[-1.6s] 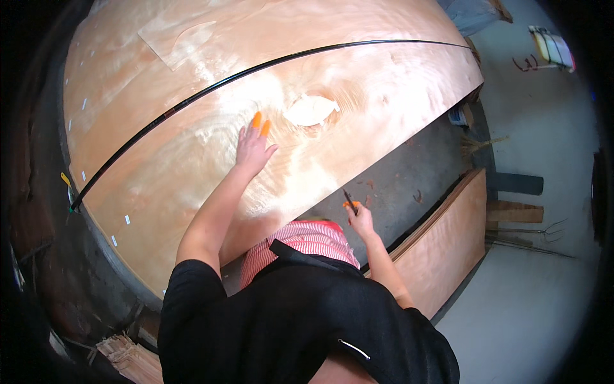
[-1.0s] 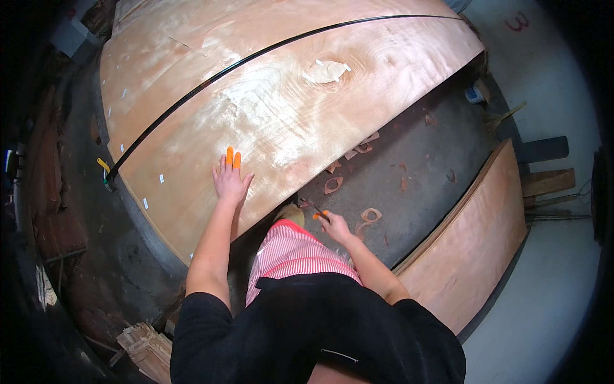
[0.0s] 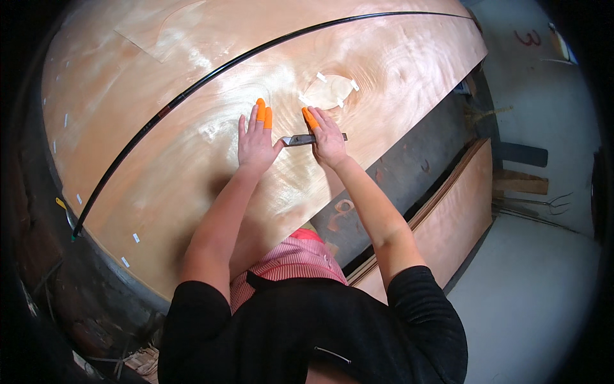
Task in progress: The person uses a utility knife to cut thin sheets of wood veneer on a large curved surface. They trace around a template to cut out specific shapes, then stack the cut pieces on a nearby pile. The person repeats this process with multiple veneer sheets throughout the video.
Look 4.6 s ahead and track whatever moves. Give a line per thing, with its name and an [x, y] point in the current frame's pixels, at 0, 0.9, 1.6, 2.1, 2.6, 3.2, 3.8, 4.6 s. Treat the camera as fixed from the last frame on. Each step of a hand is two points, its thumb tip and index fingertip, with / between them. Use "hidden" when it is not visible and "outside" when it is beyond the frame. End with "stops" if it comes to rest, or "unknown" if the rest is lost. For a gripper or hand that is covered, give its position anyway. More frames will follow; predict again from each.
utility knife: [309, 139] [298, 125] [326, 90] [343, 143] [333, 171] [361, 147] [339, 72] [338, 69]
left hand: [283, 138]/[268, 109] [280, 139]/[268, 110] [282, 138]/[274, 113] [276, 143]/[271, 119] [276, 153]/[264, 127] [309, 108]/[305, 105] stops
right hand: [317, 132]/[311, 114] [306, 118]/[298, 106] [319, 96]/[311, 98] [335, 151]/[327, 147] [325, 180]/[319, 174] [352, 152]/[343, 150] [341, 79]/[332, 79] [338, 81]/[333, 86]

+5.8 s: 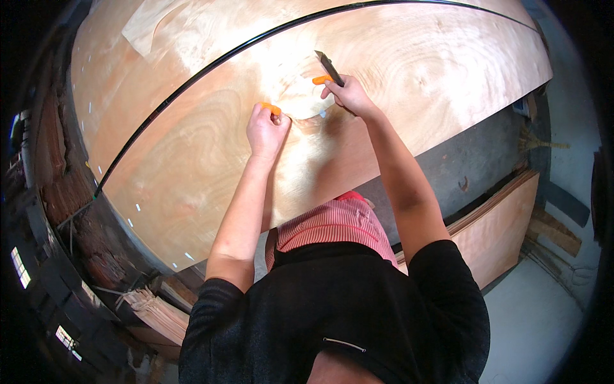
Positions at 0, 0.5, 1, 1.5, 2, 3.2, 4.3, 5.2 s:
utility knife: [330, 70] [327, 71] [312, 83] [277, 86] [277, 87] [272, 82] [355, 90] [331, 108]
small white tape strip: [275, 116] [272, 112] [254, 106] [261, 113] [265, 107] [273, 107] stops
left hand: [281, 114]/[277, 116] [265, 116]/[262, 117] [247, 110]/[247, 110] [257, 118]/[255, 117] [263, 112]/[260, 112] [292, 137]/[280, 122] [315, 141]/[309, 116] [317, 142]/[312, 117]
right hand: [329, 85]/[325, 94] [328, 87]/[323, 94] [312, 96]/[311, 94] [289, 102]/[293, 90] [287, 100]/[292, 92] [277, 101]/[291, 87] [346, 105]/[347, 101] [333, 112]/[330, 99]

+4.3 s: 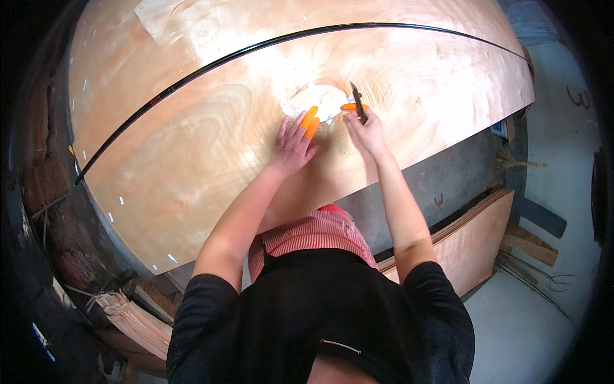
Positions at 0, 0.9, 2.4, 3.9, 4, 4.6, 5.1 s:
utility knife: [358, 103] [335, 117] [350, 124] [246, 236] [247, 246] [97, 210] [97, 215]
long black rod: [249, 49] [249, 49] [249, 49] [249, 49] [249, 49] [249, 113] [252, 114]
large veneer sheet with oval patch: [278, 96] [278, 96] [278, 96] [278, 96] [278, 96] [149, 170] [150, 174]
left hand: [315, 147]/[314, 122] [317, 148]/[316, 123] [294, 135]/[286, 110] [196, 246]/[176, 230] [183, 247]/[165, 231] [111, 233]/[106, 230] [114, 248]/[113, 239]
right hand: [348, 115]/[348, 111] [336, 121]/[335, 108] [342, 132]/[338, 124] [247, 240]/[240, 234] [249, 249]/[241, 242] [103, 212]/[91, 200] [99, 220]/[96, 210]

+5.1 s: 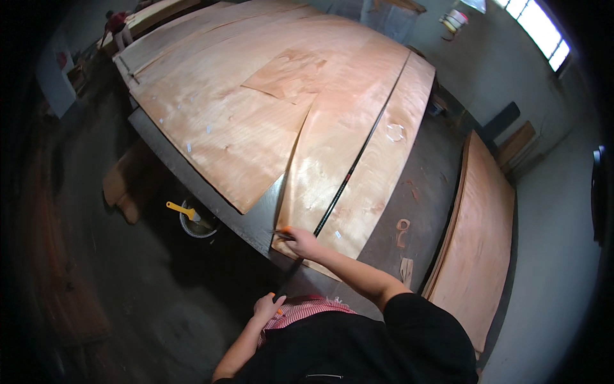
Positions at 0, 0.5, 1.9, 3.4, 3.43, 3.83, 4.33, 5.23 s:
utility knife: [285, 235] [365, 272] [383, 290] [480, 359] [481, 357] [484, 357] [486, 358] [488, 347]
long black rod: [347, 178] [286, 260] [321, 301] outside outside [432, 379] [449, 383] [464, 371]
large veneer sheet with oval patch: [355, 168] [364, 173] [398, 177] [465, 256] [465, 255] [472, 250] [479, 243] [477, 222]
left hand: [284, 296]/[273, 296] [292, 289]/[285, 293] [293, 295]/[290, 292] [384, 284]/[387, 288] [381, 283]/[383, 287] [365, 279]/[367, 278] [376, 283]/[377, 284] [389, 282]/[385, 283]
right hand: [288, 241]/[283, 231] [362, 278]/[360, 274] [370, 289]/[366, 292] [472, 358]/[471, 360] [472, 357]/[471, 360] [475, 357]/[474, 359] [479, 356]/[477, 361] [482, 345]/[480, 350]

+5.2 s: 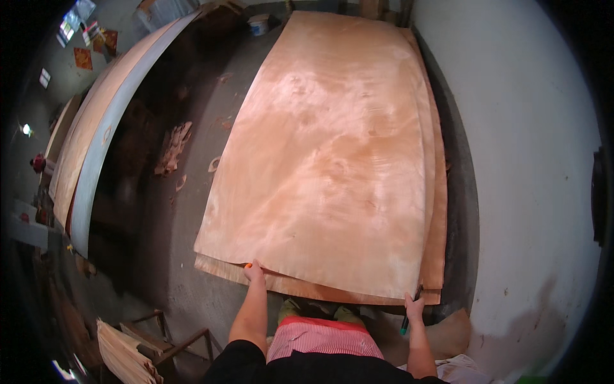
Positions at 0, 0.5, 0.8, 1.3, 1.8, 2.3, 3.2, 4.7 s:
utility knife: [418, 293] [421, 292] [424, 288] [424, 289] [412, 290] [409, 296] [429, 341] [295, 253]
long black rod: [405, 324] [408, 321] [415, 316] [416, 315] [405, 314] [400, 318] [439, 253] [265, 156]
large veneer sheet with oval patch: [331, 149] [315, 182] [308, 199] [306, 203] [316, 222] [321, 228] [134, 113] [134, 113]
left hand: [255, 259]/[253, 261] [273, 271]/[277, 273] [263, 267]/[265, 267] [267, 271]/[269, 273] [271, 278]/[273, 280] [275, 273]/[279, 276] [320, 297]/[311, 291] [189, 328]/[184, 323]
right hand: [407, 293]/[408, 299] [409, 293]/[416, 291] [414, 290]/[427, 288] [415, 292]/[428, 288] [406, 293]/[416, 290] [401, 296]/[412, 296] [425, 339]/[428, 342] [282, 259]/[290, 261]

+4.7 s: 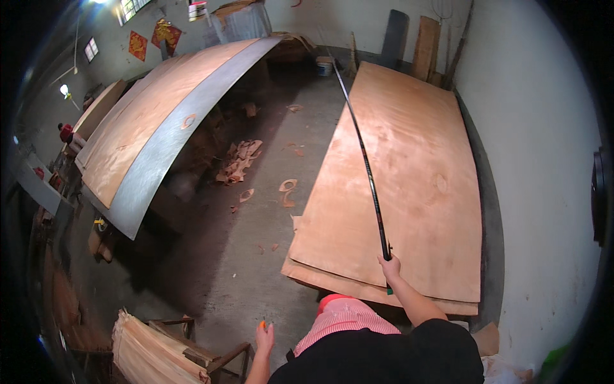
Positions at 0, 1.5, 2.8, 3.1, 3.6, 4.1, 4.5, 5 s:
utility knife: [390, 252] [192, 161] [184, 162] [189, 166] [171, 163] [178, 189] [190, 185] [240, 170]
long black rod: [369, 173] [215, 121] [210, 120] [216, 129] [204, 139] [148, 153] [147, 129] [147, 129]
large veneer sheet: [149, 115] [149, 115] [144, 140] [148, 146] [154, 142] [158, 133] stops
left hand: [274, 326]/[266, 322] [121, 210]/[114, 210] [106, 201]/[108, 203] [126, 210]/[129, 212] [146, 206]/[148, 218] [121, 200]/[117, 199] [169, 184]/[172, 184] [192, 151]/[191, 147]
right hand: [379, 257]/[383, 259] [188, 167]/[189, 171] [181, 167]/[181, 172] [185, 171]/[185, 175] [167, 166]/[167, 172] [174, 191]/[177, 195] [189, 187]/[193, 192] [236, 170]/[237, 176]

